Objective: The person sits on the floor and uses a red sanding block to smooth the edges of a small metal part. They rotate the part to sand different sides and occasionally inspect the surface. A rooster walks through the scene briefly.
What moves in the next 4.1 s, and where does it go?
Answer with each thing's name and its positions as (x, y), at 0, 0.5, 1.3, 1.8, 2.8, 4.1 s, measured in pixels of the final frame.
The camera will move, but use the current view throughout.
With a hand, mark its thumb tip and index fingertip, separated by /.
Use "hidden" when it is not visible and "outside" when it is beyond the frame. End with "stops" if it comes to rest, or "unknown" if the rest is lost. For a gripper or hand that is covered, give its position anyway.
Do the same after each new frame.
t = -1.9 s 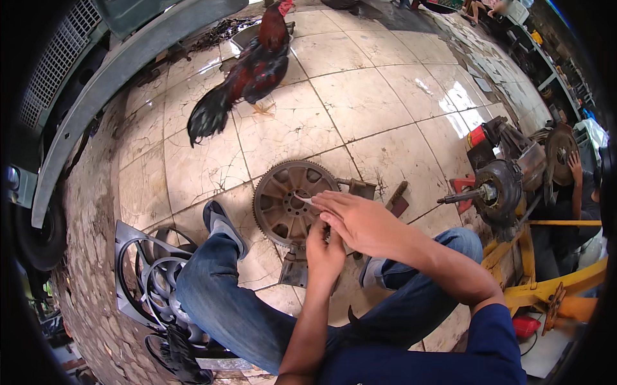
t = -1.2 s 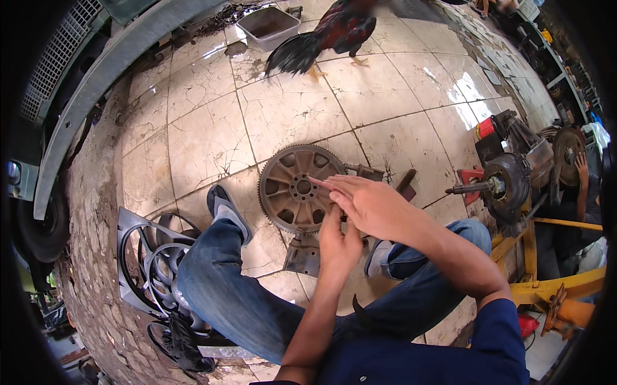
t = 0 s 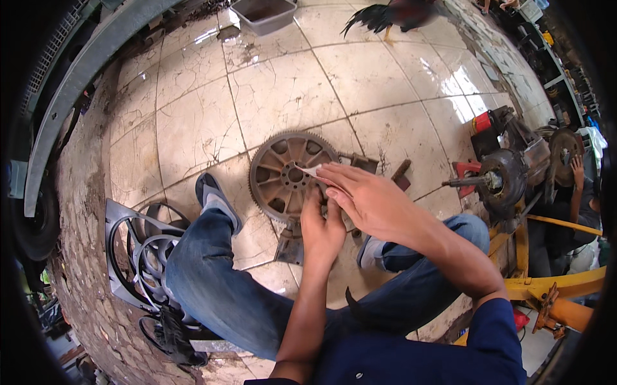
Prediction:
red sandpaper sheet: (312, 172) (314, 172) (322, 175) (324, 175) (376, 139) (369, 145)
small gray metal ring part: (324, 196) (324, 195) (324, 195) (336, 203) (365, 203) (363, 209)
left hand: (334, 195)/(330, 182) (334, 193)/(333, 182) (333, 191)/(331, 184) (343, 196)/(341, 184) (377, 216)/(383, 198) (378, 225)/(382, 201)
right hand: (332, 192)/(324, 173) (332, 191)/(325, 174) (334, 188)/(327, 175) (331, 188)/(328, 175) (381, 141)/(377, 155) (373, 154)/(364, 141)

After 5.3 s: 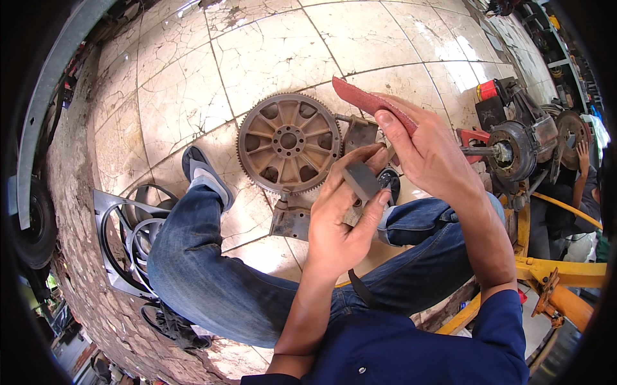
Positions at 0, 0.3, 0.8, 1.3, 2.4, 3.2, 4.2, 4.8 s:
red sandpaper sheet: (374, 105) (378, 101) (375, 107) (375, 106) (322, 143) (382, 102) (321, 144) (316, 150)
small gray metal ring part: (361, 181) (353, 174) (341, 164) (355, 166) (334, 170) (367, 174) (328, 168) (326, 181)
left hand: (382, 196)/(382, 160) (377, 195)/(377, 156) (360, 179)/(358, 150) (370, 184)/(371, 159) (349, 176)/(341, 161) (384, 197)/(385, 169) (342, 175)/(339, 157) (346, 175)/(342, 160)
right hand: (380, 115)/(369, 101) (385, 111)/(373, 102) (384, 119)/(370, 104) (387, 119)/(370, 101) (339, 157)/(327, 141) (388, 110)/(372, 92) (341, 167)/(333, 138) (330, 170)/(326, 146)

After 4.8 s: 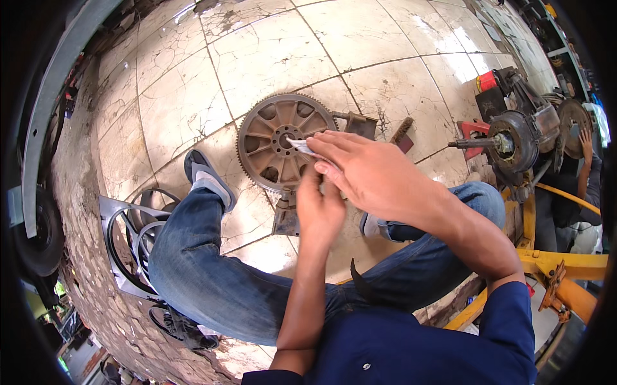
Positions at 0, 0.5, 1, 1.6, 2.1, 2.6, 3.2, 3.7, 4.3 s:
red sandpaper sheet: (307, 148) (306, 147) (312, 143) (321, 137) (330, 136) (337, 132) (316, 143) (313, 143) (310, 146)
small gray metal ring part: (320, 179) (315, 168) (335, 173) (333, 161) (330, 156) (332, 160) (336, 179) (335, 170) (326, 160)
right hand: (321, 167)/(317, 144) (324, 165)/(321, 141) (330, 159)/(326, 143) (334, 147)/(326, 141) (342, 144)/(316, 121) (347, 145)/(333, 142) (321, 158)/(317, 141) (327, 153)/(324, 146) (331, 160)/(323, 142)

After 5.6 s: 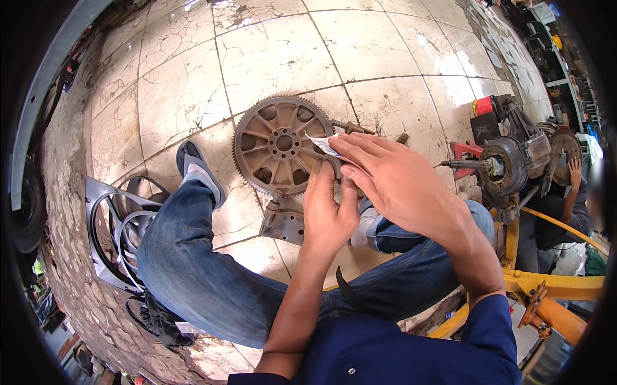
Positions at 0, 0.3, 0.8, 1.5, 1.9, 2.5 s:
red sandpaper sheet: (328, 146) (327, 148) (324, 152) (397, 108) (381, 122) (321, 150)
small gray metal ring part: (335, 168) (339, 179) (339, 181) (368, 178) (345, 176) (331, 177)
left hand: (348, 177)/(343, 156) (350, 179)/(348, 165) (348, 176)/(349, 166) (376, 191)/(383, 170) (363, 187)/(359, 169) (345, 173)/(331, 157)
right hand: (349, 168)/(341, 144) (344, 173)/(340, 145) (341, 173)/(337, 145) (408, 125)/(393, 103) (389, 154)/(369, 114) (344, 177)/(336, 142)

